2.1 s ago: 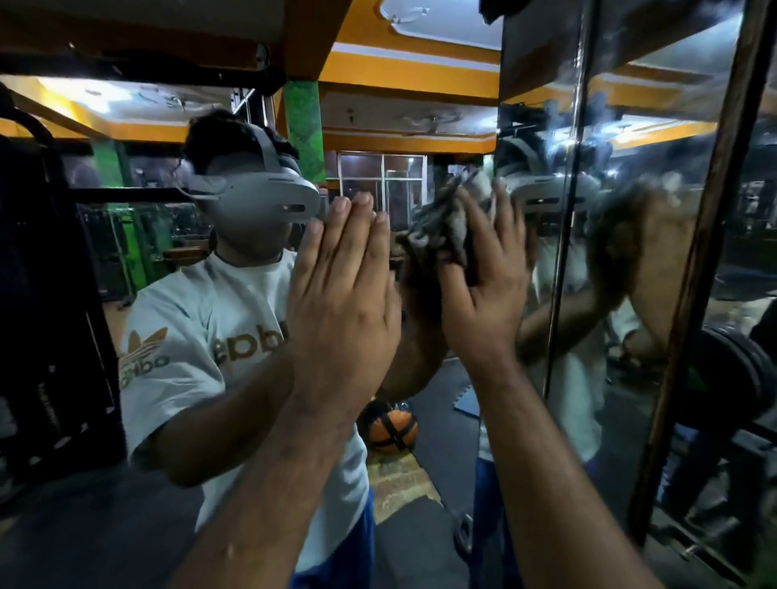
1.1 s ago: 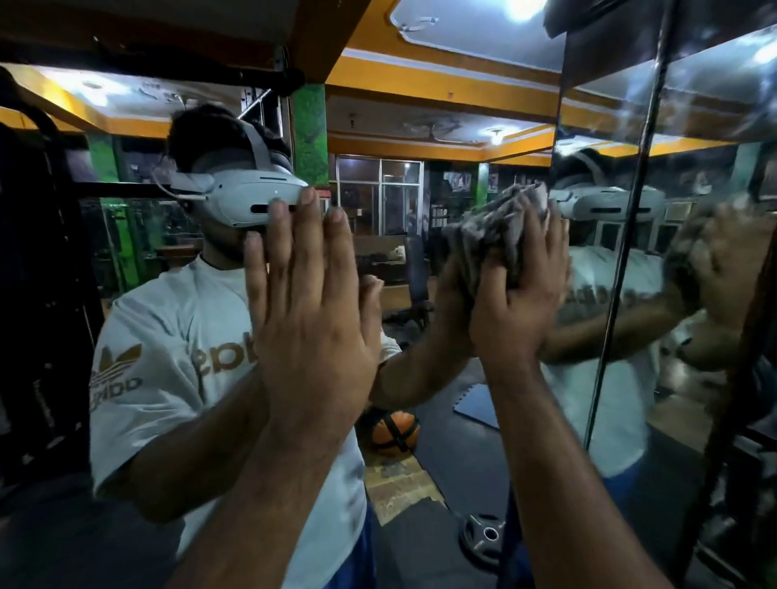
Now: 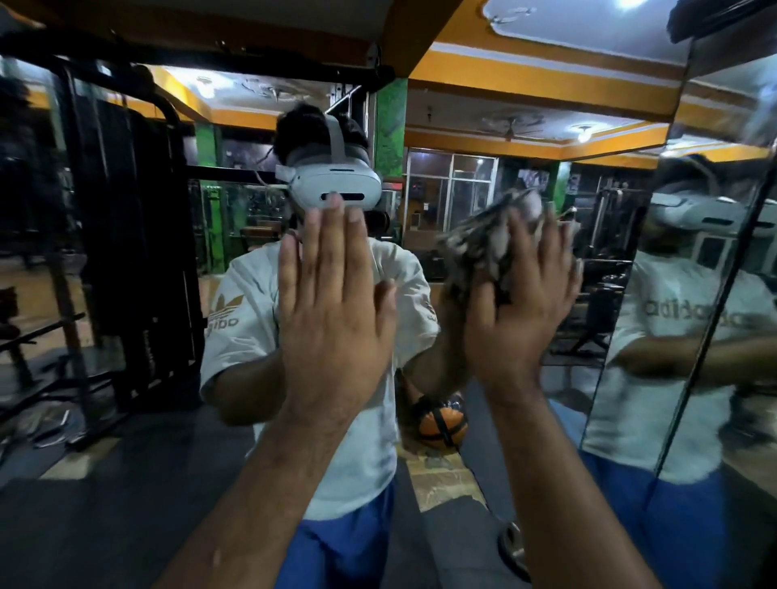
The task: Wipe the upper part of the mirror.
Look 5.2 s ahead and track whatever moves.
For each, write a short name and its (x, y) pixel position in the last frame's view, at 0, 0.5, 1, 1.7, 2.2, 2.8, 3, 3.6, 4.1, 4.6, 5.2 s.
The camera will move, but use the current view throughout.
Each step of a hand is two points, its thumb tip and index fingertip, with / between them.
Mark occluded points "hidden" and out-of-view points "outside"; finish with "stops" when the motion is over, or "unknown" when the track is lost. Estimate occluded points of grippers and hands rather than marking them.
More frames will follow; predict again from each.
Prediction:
grey and white cleaning cloth: (493, 237) (414, 219) (275, 193) (249, 200) (212, 208) (244, 189) (138, 197) outside outside outside outside
left hand: (388, 274)/(342, 210) (276, 262)/(236, 189) (197, 260)/(190, 189) (159, 269)/(132, 187) (149, 270)/(141, 194) (64, 266)/(47, 183) (18, 244)/outside outside outside outside outside
right hand: (484, 272)/(517, 212) (391, 246)/(442, 183) (266, 237)/(289, 165) (234, 234)/(273, 162) (203, 244)/(221, 176) (219, 217)/(273, 149) (130, 231)/(158, 159) outside/(19, 85) outside outside outside

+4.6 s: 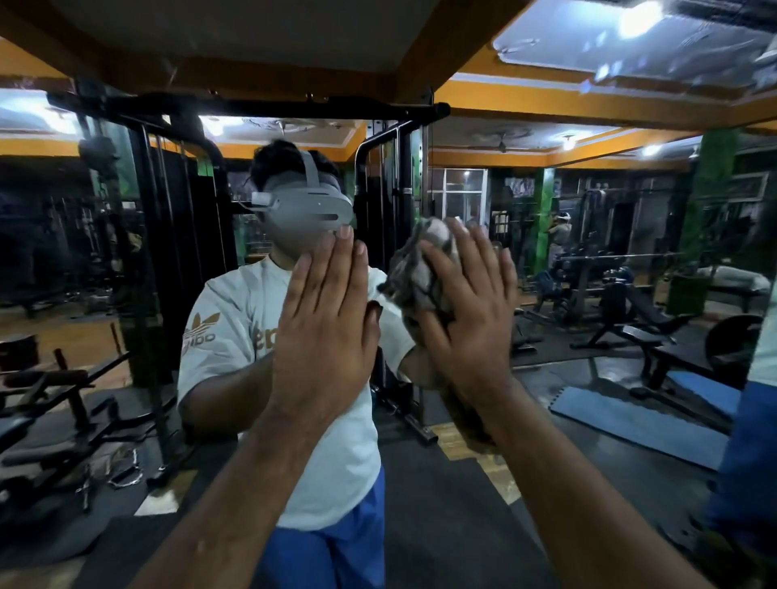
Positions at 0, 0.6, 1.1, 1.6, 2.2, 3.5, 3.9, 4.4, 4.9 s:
grey and white cleaning cloth: (421, 267) (279, 236) (248, 251) (291, 245) (110, 277) outside outside outside outside
left hand: (371, 301)/(353, 239) (241, 303)/(215, 226) (184, 299)/(134, 226) (161, 297)/(137, 231) (29, 293)/outside outside outside outside outside
right hand: (422, 291)/(435, 235) (262, 271)/(289, 209) (249, 271)/(263, 207) (277, 270)/(321, 215) (102, 316)/(118, 238) outside outside outside outside

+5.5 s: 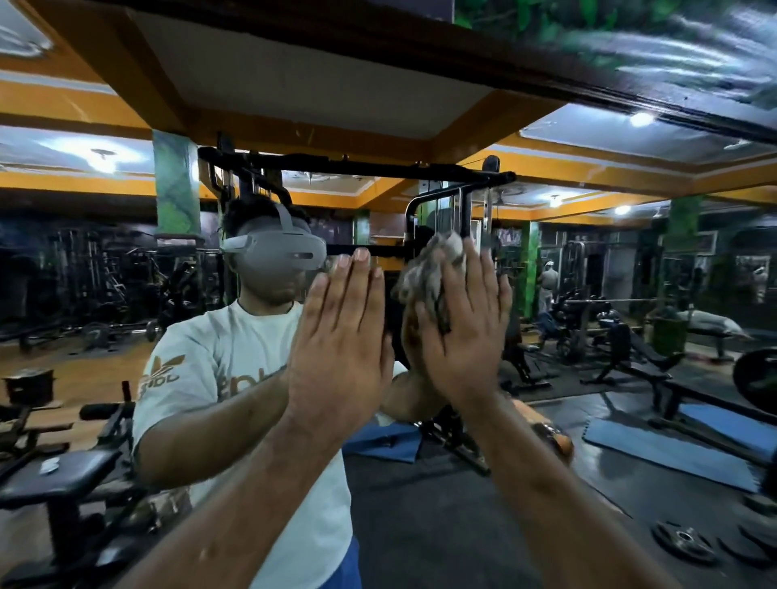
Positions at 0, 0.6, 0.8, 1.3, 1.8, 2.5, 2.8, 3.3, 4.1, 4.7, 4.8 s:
grey and white cleaning cloth: (430, 277) (464, 278) (393, 292) (362, 267) (304, 214) (210, 299) (87, 347) (111, 280) outside outside outside
left hand: (383, 325)/(368, 265) (338, 324)/(311, 261) (334, 325)/(309, 262) (270, 324)/(251, 258) (145, 317)/(137, 251) outside outside outside outside outside outside
right hand: (426, 297)/(449, 248) (454, 286)/(495, 254) (383, 313)/(409, 264) (352, 285)/(384, 236) (277, 225)/(338, 188) (194, 317)/(240, 261) (85, 376)/(92, 301) (79, 304)/(138, 241) outside outside outside

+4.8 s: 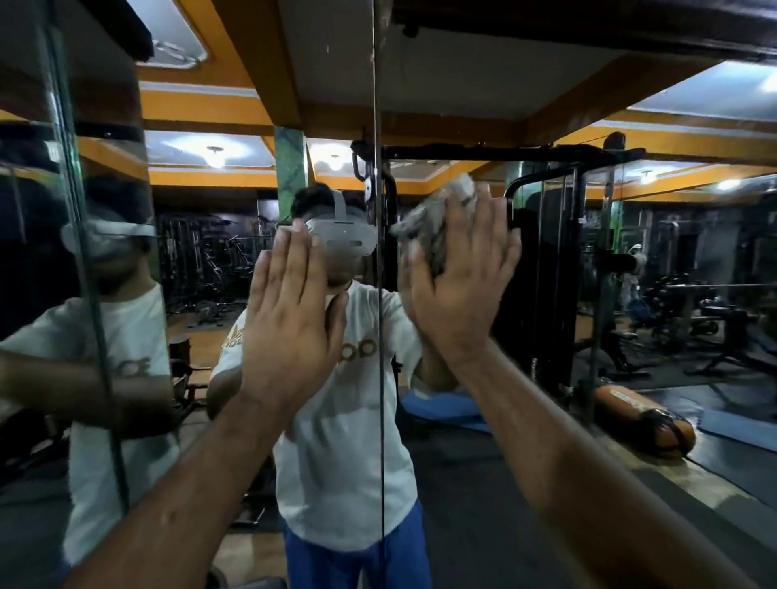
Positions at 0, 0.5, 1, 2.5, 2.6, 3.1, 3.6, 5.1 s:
grey and white cleaning cloth: (437, 222) (319, 235) (284, 181) (135, 334) (165, 309) (227, 341) (299, 393) (556, 335)
left hand: (336, 290)/(305, 234) (265, 292)/(235, 234) (189, 296)/(139, 246) (196, 414)/(144, 383) (197, 414)/(140, 386) (207, 437)/(160, 397) (262, 430)/(249, 377) (507, 369)/(515, 323)
right hand: (416, 240)/(457, 187) (309, 273)/(309, 200) (280, 221)/(286, 145) (150, 368)/(124, 313) (179, 338)/(158, 283) (248, 365)/(214, 309) (317, 404)/(291, 365) (543, 354)/(566, 317)

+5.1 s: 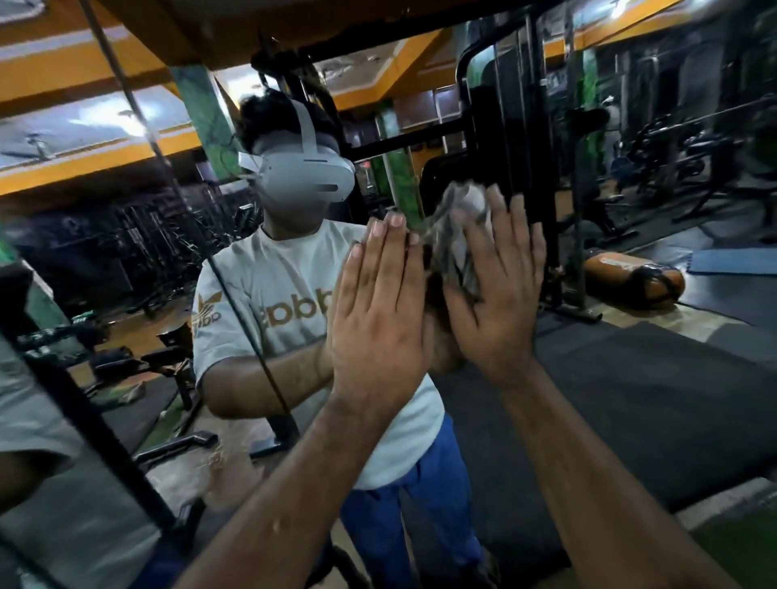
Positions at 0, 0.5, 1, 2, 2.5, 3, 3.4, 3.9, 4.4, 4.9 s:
grey and white cleaning cloth: (463, 231) (567, 236) (645, 199) (698, 177) outside outside outside outside outside outside
left hand: (410, 290)/(403, 231) (507, 260)/(510, 205) (566, 251)/(573, 198) (665, 206)/(680, 149) (768, 183)/outside outside outside outside outside outside
right hand: (451, 259)/(472, 205) (558, 257)/(584, 213) (636, 206)/(679, 175) (677, 197)/(724, 150) outside outside outside outside outside outside

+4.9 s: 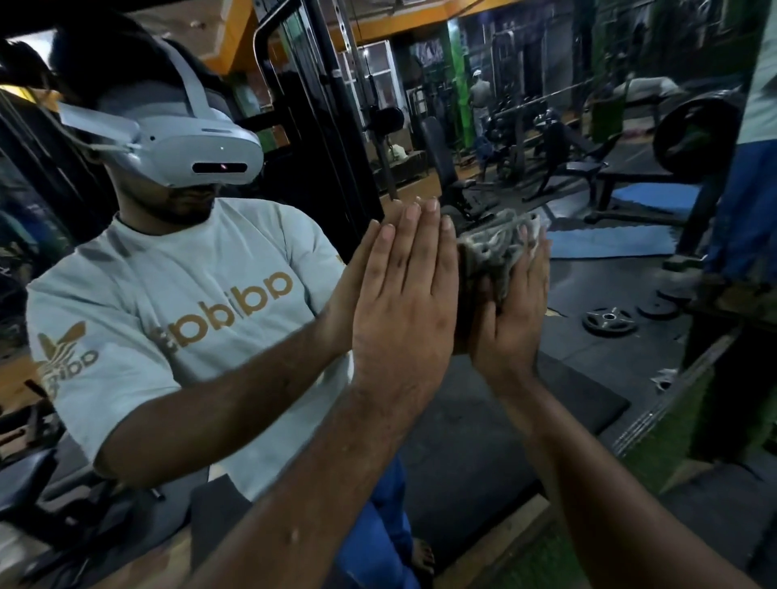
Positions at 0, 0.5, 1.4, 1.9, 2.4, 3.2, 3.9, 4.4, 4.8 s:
grey and white cleaning cloth: (500, 247) (543, 218) (622, 123) (679, 110) (695, 68) (761, 48) outside outside outside
left hand: (438, 272)/(436, 208) (483, 248)/(481, 186) (603, 163)/(610, 105) (638, 148)/(646, 96) (673, 112)/(680, 55) (740, 77)/(751, 21) outside outside outside
right hand: (492, 272)/(530, 228) (535, 225)/(574, 197) (622, 164)/(639, 100) (677, 125)/(698, 94) (695, 79)/(709, 50) (759, 65)/outside outside outside outside

